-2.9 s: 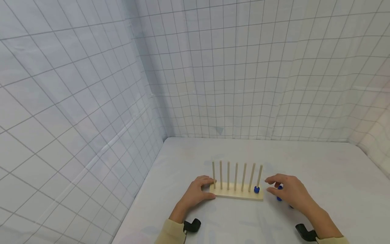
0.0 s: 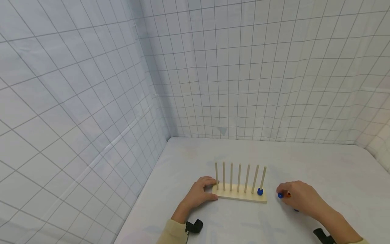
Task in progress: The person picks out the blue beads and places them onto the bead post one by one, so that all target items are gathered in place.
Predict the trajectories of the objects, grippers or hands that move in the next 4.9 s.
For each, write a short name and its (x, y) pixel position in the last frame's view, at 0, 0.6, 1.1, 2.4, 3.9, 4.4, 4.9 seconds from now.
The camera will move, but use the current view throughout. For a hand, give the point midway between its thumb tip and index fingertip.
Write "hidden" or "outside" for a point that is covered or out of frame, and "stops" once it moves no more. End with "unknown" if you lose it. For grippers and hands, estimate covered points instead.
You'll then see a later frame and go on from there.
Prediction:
blue bead: (280, 195) (277, 189) (276, 183) (274, 169) (266, 165) (265, 166) (264, 168)
right hand: (273, 197) (269, 190) (268, 184) (266, 170) (258, 166) (258, 167) (257, 169)

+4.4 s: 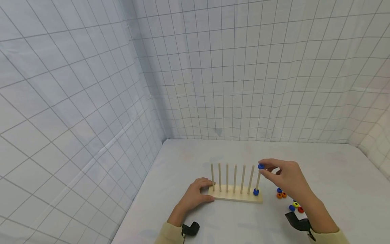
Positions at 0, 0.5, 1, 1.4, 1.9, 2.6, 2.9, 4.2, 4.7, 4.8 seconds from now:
blue bead: (261, 166) (260, 168) (260, 170) (259, 171) (259, 174) (259, 176) (259, 177) (258, 182) stops
right hand: (253, 167) (252, 170) (252, 171) (252, 172) (252, 174) (251, 177) (251, 178) (250, 183) stops

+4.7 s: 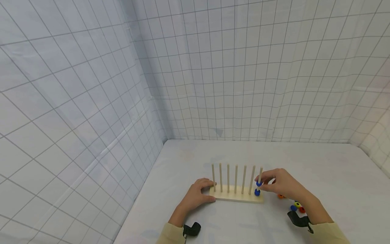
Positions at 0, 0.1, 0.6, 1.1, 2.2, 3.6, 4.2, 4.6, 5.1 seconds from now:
blue bead: (293, 208) (293, 208) (293, 208) (293, 208) (293, 208) (293, 208) (293, 207) (289, 206) (287, 203)
right hand: (251, 185) (251, 185) (250, 187) (250, 188) (262, 188) (285, 210) (283, 210) (281, 209) (277, 205)

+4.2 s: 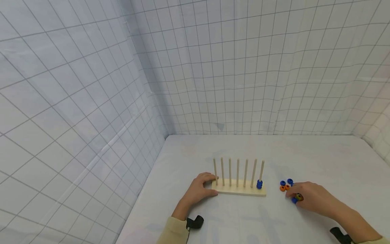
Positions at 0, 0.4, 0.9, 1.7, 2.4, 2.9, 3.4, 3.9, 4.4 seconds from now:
blue bead: (294, 200) (291, 199) (289, 195) (284, 190) (279, 186) (276, 183) (275, 179) (275, 175) (275, 169)
right hand: (285, 202) (282, 202) (279, 198) (274, 191) (269, 188) (266, 185) (264, 182) (263, 178) (264, 171)

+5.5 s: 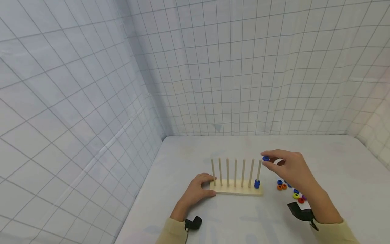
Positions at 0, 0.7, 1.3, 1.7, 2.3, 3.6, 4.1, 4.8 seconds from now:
blue bead: (266, 159) (262, 157) (261, 159) (261, 160) (260, 162) (260, 166) (259, 168) (259, 171)
right hand: (256, 159) (252, 158) (251, 160) (251, 161) (250, 162) (250, 167) (249, 169) (249, 172)

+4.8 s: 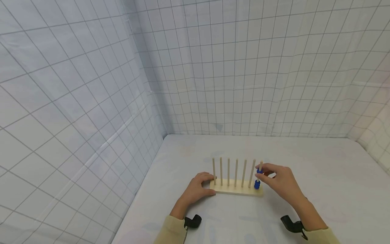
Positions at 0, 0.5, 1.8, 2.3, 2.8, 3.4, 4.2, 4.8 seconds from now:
blue bead: (260, 171) (259, 174) (258, 177) stops
right hand: (249, 172) (250, 174) (249, 177) (248, 178) (249, 178) (257, 176) (278, 177) (288, 187)

